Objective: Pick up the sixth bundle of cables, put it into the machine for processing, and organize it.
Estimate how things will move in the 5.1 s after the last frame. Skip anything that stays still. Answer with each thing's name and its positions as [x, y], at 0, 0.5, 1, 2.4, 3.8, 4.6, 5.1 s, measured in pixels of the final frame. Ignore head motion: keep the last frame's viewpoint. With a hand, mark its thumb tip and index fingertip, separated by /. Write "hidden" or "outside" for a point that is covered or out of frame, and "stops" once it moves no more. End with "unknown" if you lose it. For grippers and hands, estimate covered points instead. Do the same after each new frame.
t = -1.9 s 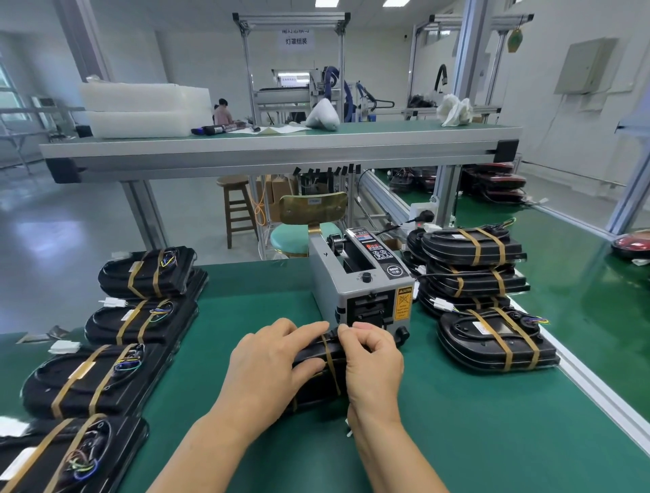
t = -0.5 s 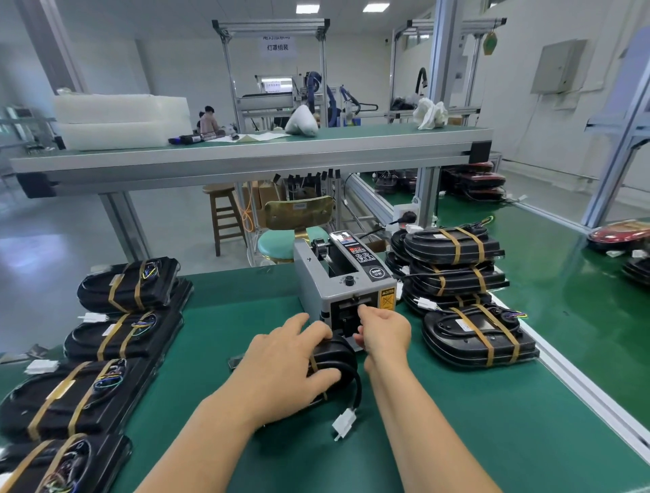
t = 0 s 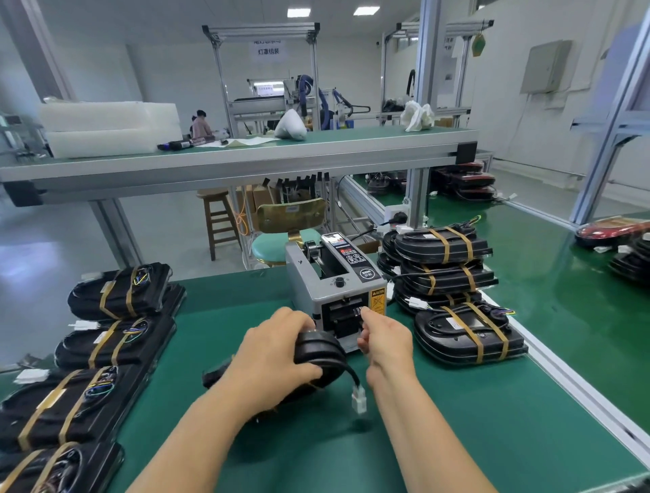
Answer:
black lamp unit with banded cable: [284, 370] [287, 352] [277, 360] [272, 365] [252, 362] [281, 371] [280, 371]
left hand: [322, 364]/[317, 328] [294, 372]/[290, 321] [288, 378]/[291, 323] [271, 376]/[279, 321] [229, 376]/[224, 328] [252, 403]/[259, 346] [252, 404]/[272, 349]
right hand: [360, 314]/[358, 321] [326, 308]/[322, 318] [306, 316]/[301, 322] [304, 335]/[301, 339] [324, 312]/[327, 319] [282, 351]/[272, 355] [281, 352]/[270, 356]

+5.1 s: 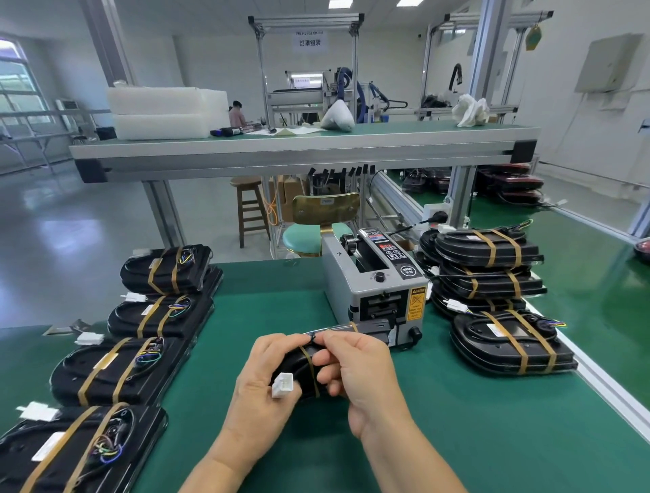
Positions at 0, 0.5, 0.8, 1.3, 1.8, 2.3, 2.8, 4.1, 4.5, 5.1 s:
black lamp unit with banded cable: [320, 359] [321, 364] [322, 362] [326, 359] [333, 355] [335, 354] [335, 353] [335, 353] [331, 354] [258, 321]
left hand: [290, 387]/[314, 336] [283, 394]/[306, 342] [277, 384]/[313, 333] [319, 374]/[321, 333] [322, 349]/[342, 318] [347, 352]/[348, 324] [347, 354]/[354, 321] [351, 344]/[338, 324] [327, 352]/[309, 310] [238, 326]/[214, 329]
right hand: [322, 340]/[311, 342] [393, 318]/[385, 313] [392, 316]/[388, 316] [389, 308]/[387, 312] [373, 312]/[376, 316] [373, 316]/[368, 325] [372, 315]/[363, 315] [365, 309]/[364, 322] [350, 329]/[352, 323] [281, 332]/[292, 302]

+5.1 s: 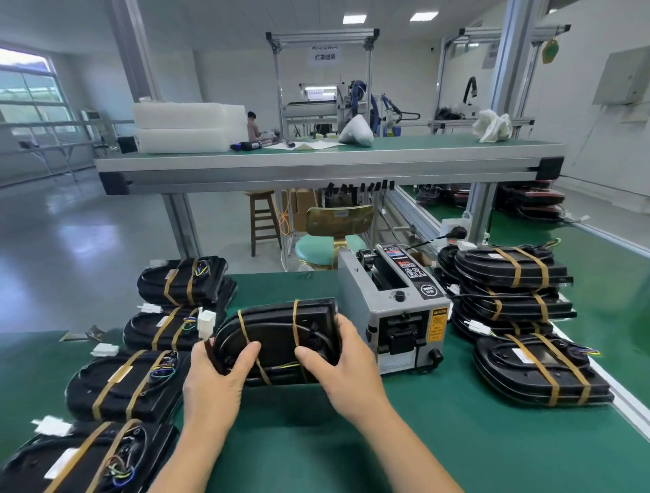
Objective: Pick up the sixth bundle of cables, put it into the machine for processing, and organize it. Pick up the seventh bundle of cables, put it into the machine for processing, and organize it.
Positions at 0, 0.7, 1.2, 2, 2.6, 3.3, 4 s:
black lamp unit with banded cable: [276, 343] [164, 303] [158, 298] [151, 315] [149, 304] hidden hidden
black lamp unit with banded cable: [540, 371] [540, 371] [540, 371] [540, 371] [540, 371] [496, 379] [483, 381]
left hand: [254, 344]/[229, 346] [129, 298]/[116, 305] [119, 297]/[116, 309] [118, 313]/[90, 326] [330, 275]/[330, 249] [491, 330]/[476, 312] [485, 329]/[451, 321]
right hand: [298, 353]/[310, 322] [175, 310]/[213, 295] [165, 310]/[211, 303] [194, 319]/[226, 310] [344, 285]/[336, 274] [530, 316]/[527, 303] [547, 331]/[546, 320]

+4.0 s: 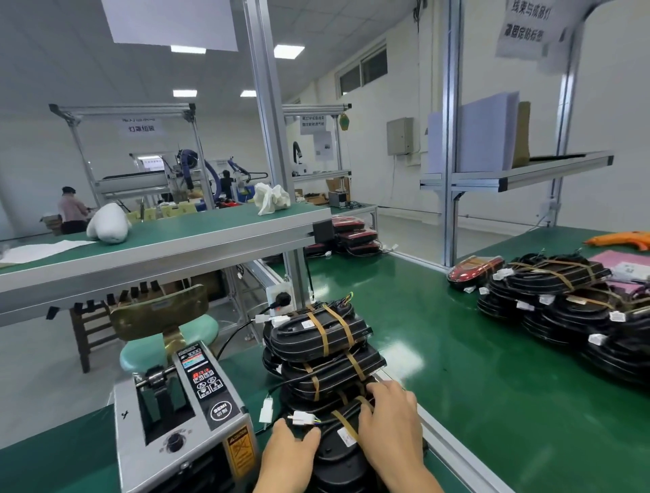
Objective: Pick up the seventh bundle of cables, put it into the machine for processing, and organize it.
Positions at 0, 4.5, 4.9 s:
black lamp unit with banded cable: [350, 447] hidden outside

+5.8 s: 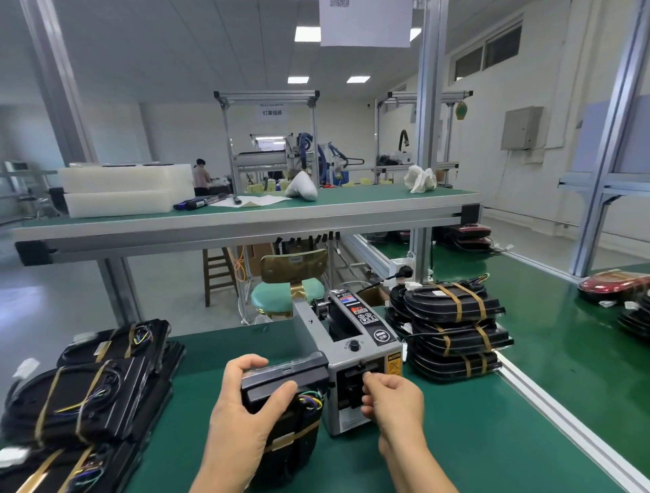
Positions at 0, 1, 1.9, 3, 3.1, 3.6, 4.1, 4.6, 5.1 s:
black lamp unit with banded cable: [284, 419] [280, 421] [283, 423] [284, 420] [284, 421] [275, 422] [270, 421] [242, 448] [260, 443]
left hand: [295, 393]/[268, 361] [269, 376]/[261, 373] [267, 365]/[267, 372] [291, 372]/[263, 377] [286, 371]/[259, 378] [270, 358]/[287, 349] [278, 394]/[254, 380] [242, 438]/[236, 400] [231, 440]/[228, 401]
right hand: [365, 378]/[361, 382] [369, 377]/[363, 381] [293, 368]/[286, 392] [302, 364]/[315, 354] [335, 369]/[338, 365] [370, 380]/[364, 384] [368, 380]/[364, 382] [243, 407]/[241, 406] [231, 410]/[224, 410]

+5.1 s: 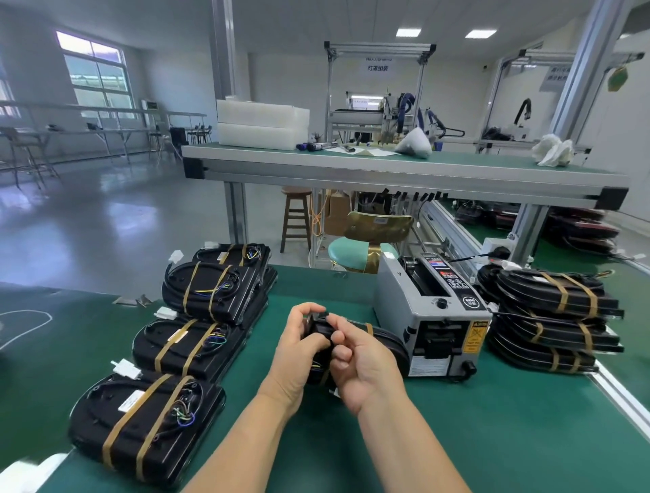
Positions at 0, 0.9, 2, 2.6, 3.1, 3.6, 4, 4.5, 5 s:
left hand: [328, 344]/[328, 315] [310, 325]/[315, 323] [323, 337]/[346, 325] [356, 339]/[356, 336] [358, 339]/[356, 335] [356, 341]/[363, 336] [353, 339]/[365, 334] [345, 329]/[387, 318] [397, 367]/[389, 322]
right hand: [330, 322]/[325, 320] [319, 331]/[314, 330] [445, 340]/[441, 339] [384, 331]/[389, 337] [373, 335]/[377, 339] [376, 337]/[376, 337] [400, 342]/[398, 333] [454, 338]/[449, 340] [447, 336]/[443, 337]

